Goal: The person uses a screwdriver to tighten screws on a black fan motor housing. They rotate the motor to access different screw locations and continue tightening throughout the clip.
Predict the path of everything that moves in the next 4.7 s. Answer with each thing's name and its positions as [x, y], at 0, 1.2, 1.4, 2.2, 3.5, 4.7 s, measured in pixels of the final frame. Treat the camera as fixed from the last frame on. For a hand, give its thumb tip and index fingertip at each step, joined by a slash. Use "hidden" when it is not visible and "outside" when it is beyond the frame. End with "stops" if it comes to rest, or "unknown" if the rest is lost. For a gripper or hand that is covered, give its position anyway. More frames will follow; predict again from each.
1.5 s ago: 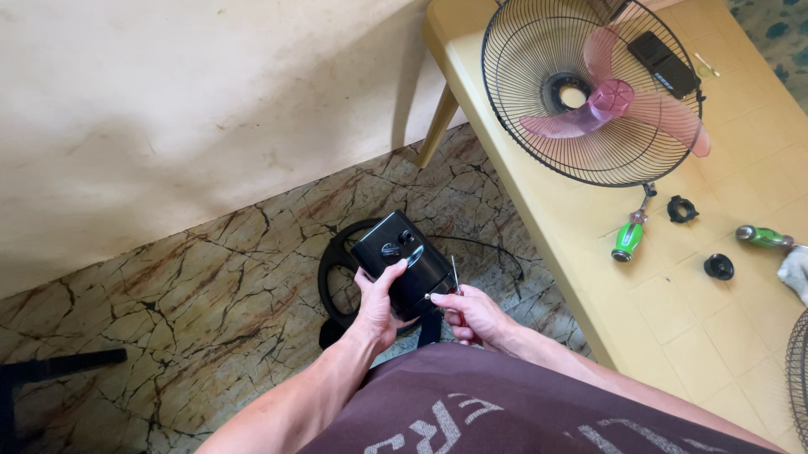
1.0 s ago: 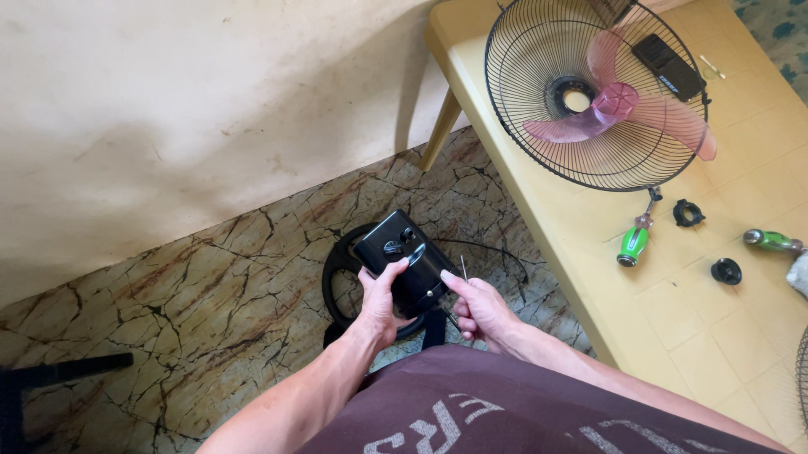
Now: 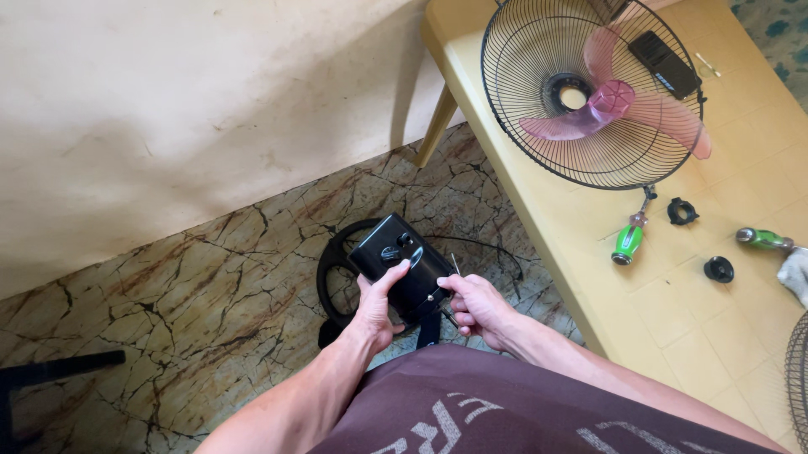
thin metal offset screwdriver: [456, 266] [439, 299] [439, 298] [436, 295] hidden hidden
left hand: [403, 267]/[375, 265] [401, 263]/[389, 263] [402, 262]/[388, 263] [402, 259]/[390, 260] stops
right hand: [443, 281]/[462, 290] [453, 309]/[453, 300] [455, 309]/[457, 302] [453, 298]/[456, 290] [442, 310]/[443, 298] [442, 302]/[436, 283]

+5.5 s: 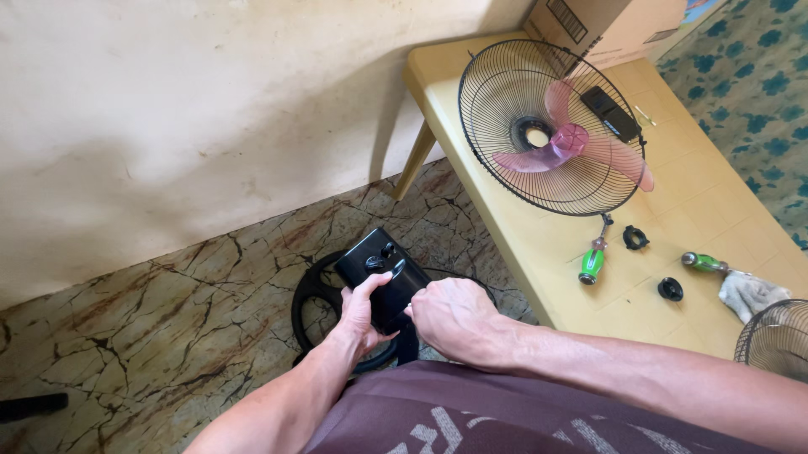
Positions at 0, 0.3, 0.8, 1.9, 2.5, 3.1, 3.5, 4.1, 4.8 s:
black fan motor housing: [383, 276] [382, 276] [381, 277] [383, 276] [379, 276] [378, 272] [382, 272] [376, 269] [355, 252]
thin metal offset screwdriver: hidden hidden [415, 305] hidden [413, 304] [421, 291] [437, 270] [428, 278] [401, 271]
left hand: [386, 275]/[365, 280] [386, 276]/[368, 281] [385, 276]/[364, 279] [387, 276]/[364, 281] [381, 273]/[360, 278] [371, 267]/[358, 275] [380, 269]/[359, 275] [373, 262]/[349, 271] [350, 262]/[323, 257]
right hand: [408, 314]/[432, 321] [426, 309]/[423, 298] [417, 312]/[427, 290] [436, 316]/[440, 314] [430, 315]/[438, 317] [431, 296]/[437, 295] [436, 287]/[440, 279] [413, 286]/[422, 300] [406, 290]/[394, 292]

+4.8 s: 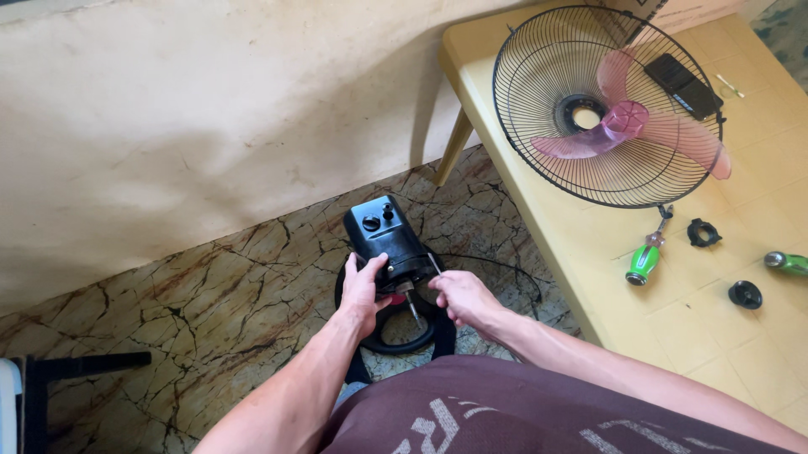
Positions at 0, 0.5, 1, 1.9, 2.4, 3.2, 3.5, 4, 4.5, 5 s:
thin metal offset screwdriver: [434, 264] [400, 259] hidden hidden [409, 265] [410, 264] [405, 263] hidden hidden hidden
left hand: [383, 254]/[359, 248] [386, 246]/[374, 253] [394, 249]/[380, 252] [394, 247]/[388, 257] [396, 249]/[394, 255] [397, 247]/[382, 258] [397, 249]/[393, 256] [397, 250]/[395, 258] [398, 246]/[376, 256] [404, 249]/[381, 261]
right hand: [438, 284]/[427, 285] [412, 262]/[406, 263] [408, 256]/[418, 260] [406, 261]/[409, 261] [412, 260]/[417, 275] [415, 260]/[410, 270] [410, 264]/[410, 270] [406, 252]/[435, 259] [409, 259]/[418, 284] [400, 266]/[390, 280]

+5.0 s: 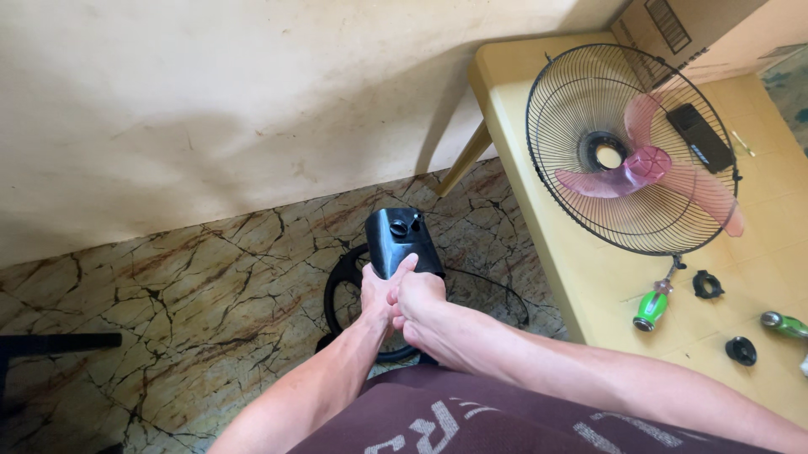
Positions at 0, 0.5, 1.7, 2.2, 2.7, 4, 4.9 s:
black fan motor housing: [403, 247] [404, 253] [406, 256] [402, 253] [398, 252] [406, 270] [369, 265]
thin metal offset screwdriver: hidden [417, 284] [425, 285] [430, 264] [413, 260] [427, 288] [384, 267]
left hand: [415, 258]/[387, 266] [412, 259]/[399, 263] [411, 267]/[388, 264] [404, 262]/[385, 259] [400, 262]/[385, 263] [421, 295]/[384, 266] [396, 269]/[378, 274]
right hand: [409, 274]/[398, 289] [425, 277]/[430, 297] [433, 290]/[440, 286] [446, 278]/[444, 283] [406, 308]/[418, 279] [443, 320]/[445, 301] [425, 280]/[417, 263]

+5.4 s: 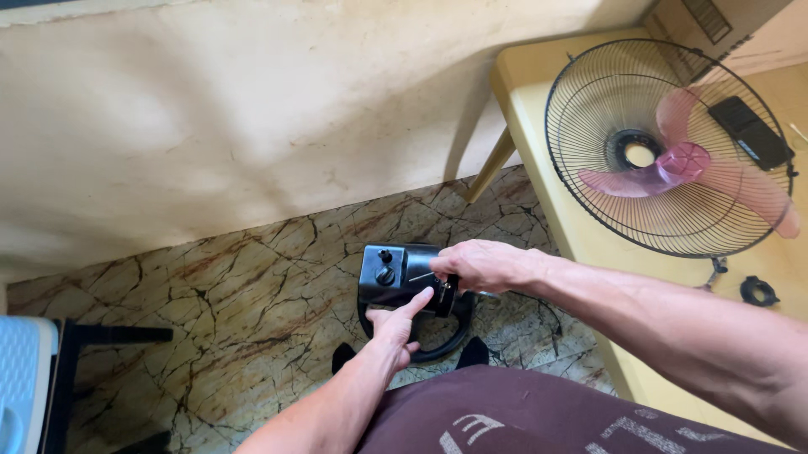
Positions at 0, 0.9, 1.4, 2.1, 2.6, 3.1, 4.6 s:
black fan motor housing: [407, 276] [423, 264] [435, 263] [429, 261] [433, 262] [429, 260] [446, 259]
thin metal offset screwdriver: [422, 276] [477, 267] [482, 279] [479, 281] [486, 279] [483, 272] [498, 283]
left hand: [430, 293]/[379, 305] [425, 268]/[382, 224] [430, 258]/[404, 211] [416, 263]/[406, 212] [424, 255]/[405, 215] [422, 256]/[401, 211] [438, 256]/[421, 207]
right hand: [462, 293]/[447, 276] [453, 272]/[465, 285] [466, 285]/[467, 287] [457, 287]/[469, 275] [466, 287]/[476, 272] [468, 275]/[473, 269] [469, 290]/[488, 268]

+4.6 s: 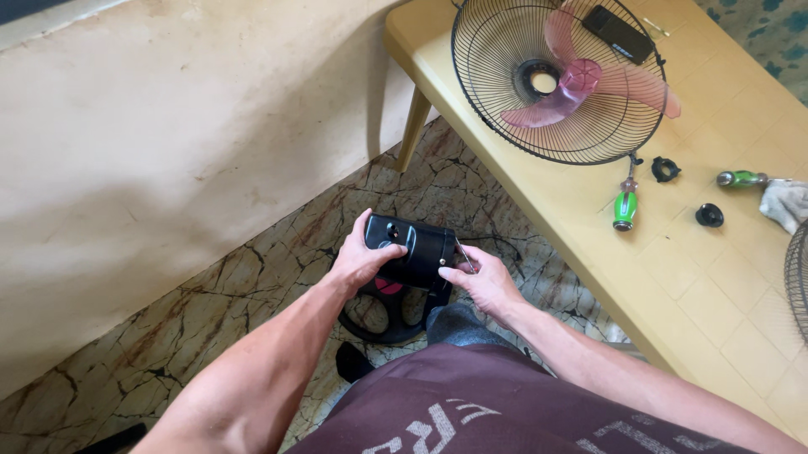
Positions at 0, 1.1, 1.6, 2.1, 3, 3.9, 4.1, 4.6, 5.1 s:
thin metal offset screwdriver: [466, 257] [459, 268] [451, 266] [447, 265] [442, 264] hidden hidden hidden hidden
right hand: [443, 274]/[451, 245] [475, 275]/[474, 266] [462, 270]/[464, 267] [459, 267]/[462, 265] [450, 264]/[457, 262] [443, 266]/[447, 254] [428, 267]/[444, 257] [432, 266]/[444, 256] [451, 257]/[447, 252]

